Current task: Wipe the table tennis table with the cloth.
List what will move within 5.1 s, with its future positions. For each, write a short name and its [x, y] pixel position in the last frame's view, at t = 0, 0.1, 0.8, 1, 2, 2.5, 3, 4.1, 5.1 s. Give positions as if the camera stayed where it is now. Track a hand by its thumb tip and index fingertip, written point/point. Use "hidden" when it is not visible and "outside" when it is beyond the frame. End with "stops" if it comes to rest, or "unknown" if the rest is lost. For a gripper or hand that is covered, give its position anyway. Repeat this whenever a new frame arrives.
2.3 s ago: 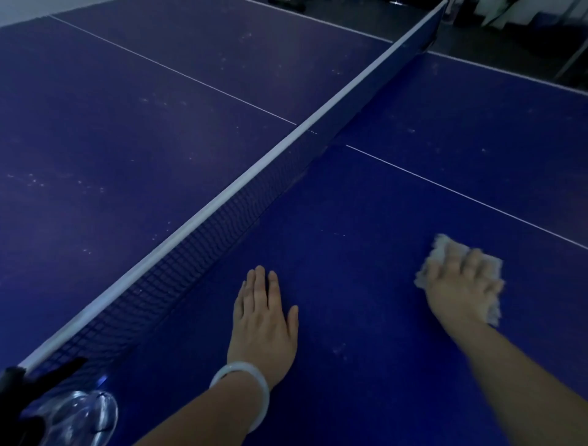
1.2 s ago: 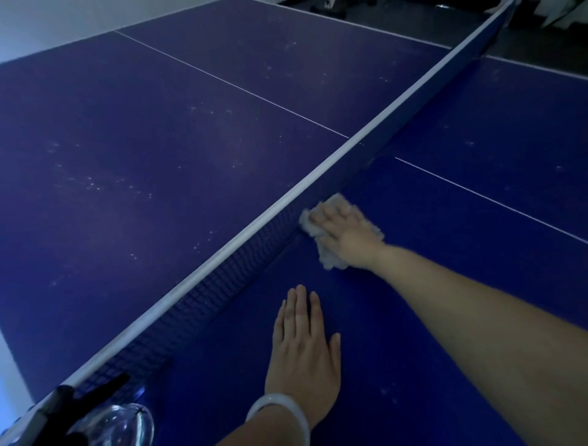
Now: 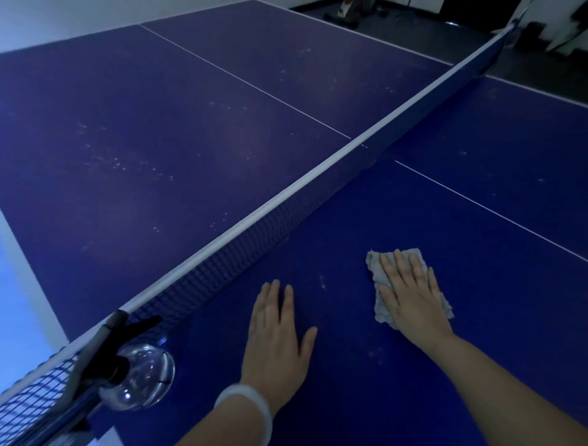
grey cleaning cloth: [406, 285] [406, 281] [299, 254] [329, 282] [479, 376] [443, 441] outside outside outside
left hand: [315, 327]/[289, 282] [296, 350]/[267, 304] [287, 354]/[264, 316] [289, 357]/[265, 307] [288, 356]/[263, 310] [285, 355]/[261, 312] [283, 352]/[262, 311] outside/[277, 440] outside/[278, 445]
right hand: [386, 284]/[390, 253] [386, 278]/[392, 248] [290, 258]/[269, 241] [321, 287]/[294, 279] [448, 375]/[464, 334] outside/[410, 398] outside/[332, 427] outside outside

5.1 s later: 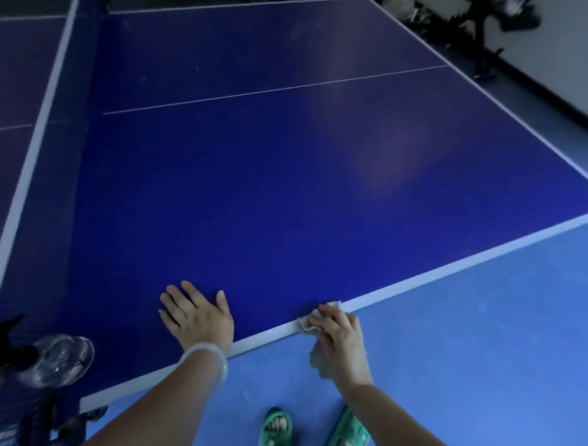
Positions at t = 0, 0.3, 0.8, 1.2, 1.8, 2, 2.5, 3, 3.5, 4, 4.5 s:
grey cleaning cloth: [322, 331] [349, 358] outside outside outside outside outside outside [562, 55] [508, 41] [453, 21]
left hand: [218, 294]/[180, 285] [258, 302]/[230, 284] [516, 334]/[508, 326] outside outside outside outside [587, 81]/[574, 82] [530, 58]/[519, 59] [501, 48]/[492, 53] [456, 54]/[448, 59]
right hand: [321, 331]/[307, 321] [356, 355]/[340, 352] outside outside outside outside outside outside [556, 53]/[565, 47] [501, 41]/[509, 34] [446, 20]/[455, 17]

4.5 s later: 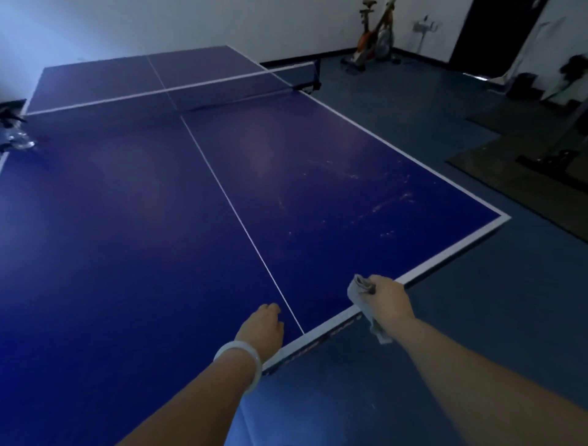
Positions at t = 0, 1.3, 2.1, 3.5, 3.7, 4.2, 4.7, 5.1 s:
grey cleaning cloth: [367, 303] [303, 293] [302, 229] [330, 305] [365, 273] [398, 253] [394, 235] [369, 244]
left hand: [279, 317]/[278, 311] [257, 300]/[236, 291] [259, 301]/[238, 292] [259, 302]/[237, 291] [261, 301]/[240, 288] [324, 258]/[295, 254] stops
right hand: [361, 290]/[371, 301] [295, 306]/[289, 283] [292, 232]/[289, 217] [322, 315]/[316, 293] [355, 278]/[354, 258] [391, 258]/[383, 243] [390, 240]/[379, 226] [368, 249]/[354, 236]

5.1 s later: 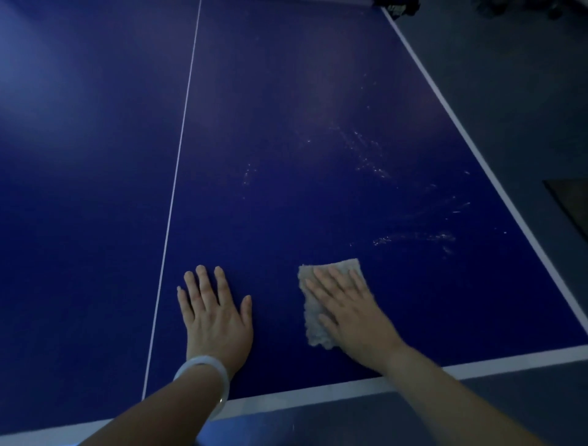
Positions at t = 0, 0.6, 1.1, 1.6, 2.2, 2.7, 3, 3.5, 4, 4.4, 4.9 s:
grey cleaning cloth: [332, 300] [343, 242] [301, 241] [317, 311] [386, 325] [431, 332] [530, 302] [557, 302] [540, 285] [485, 186] [466, 167]
left hand: [244, 294]/[213, 267] [244, 295]/[214, 269] [246, 297]/[217, 275] [244, 295]/[214, 269] [246, 295]/[214, 269] [378, 268]/[355, 238] [385, 267]/[358, 241] [381, 267]/[356, 244] [396, 249]/[360, 231] [392, 250]/[354, 237] [394, 249]/[356, 235]
right hand: [324, 309]/[315, 276] [333, 243]/[328, 218] [292, 245]/[285, 216] [302, 319]/[301, 284] [370, 331]/[371, 296] [415, 338]/[411, 303] [518, 294]/[529, 274] [546, 301]/[551, 277] [532, 288]/[517, 269] [477, 189]/[471, 169] [457, 170]/[450, 152]

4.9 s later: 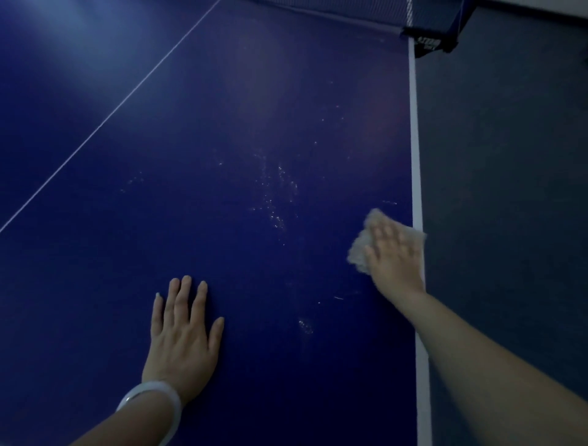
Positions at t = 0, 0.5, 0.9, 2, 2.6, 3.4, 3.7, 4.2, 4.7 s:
grey cleaning cloth: [386, 245] [376, 243] [331, 279] [397, 327] [363, 372] [209, 321] [298, 302] [222, 264] [73, 205]
left hand: [220, 318]/[201, 284] [218, 316]/[200, 283] [217, 313]/[198, 281] [218, 315]/[200, 282] [216, 317]/[199, 282] [65, 268]/[40, 244] [53, 266]/[33, 244] [50, 267]/[41, 250] [52, 269]/[45, 253]
right hand: [370, 244]/[376, 220] [358, 240]/[370, 217] [318, 286]/[317, 253] [380, 330]/[393, 297] [339, 374]/[368, 342] [193, 329]/[200, 290] [278, 287]/[312, 273] [198, 260]/[230, 240] [59, 214]/[51, 190]

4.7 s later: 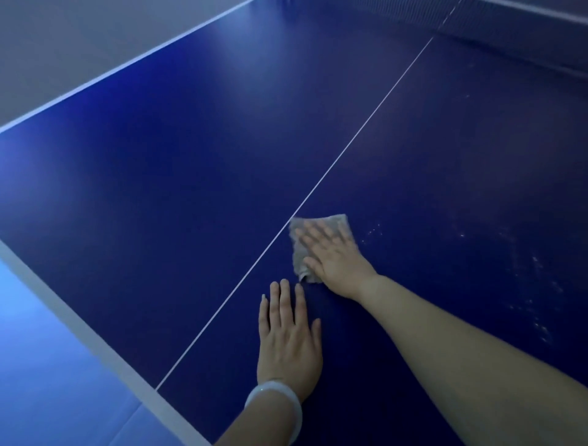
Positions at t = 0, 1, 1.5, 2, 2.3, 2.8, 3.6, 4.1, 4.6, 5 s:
grey cleaning cloth: [321, 246] outside outside outside outside outside outside outside outside outside
left hand: [314, 318]/[294, 290] [440, 424]/[413, 368] outside outside outside outside outside outside/[584, 440] outside/[579, 441] outside/[577, 443]
right hand: [309, 254]/[302, 226] outside outside outside outside outside/[546, 416] outside outside outside outside

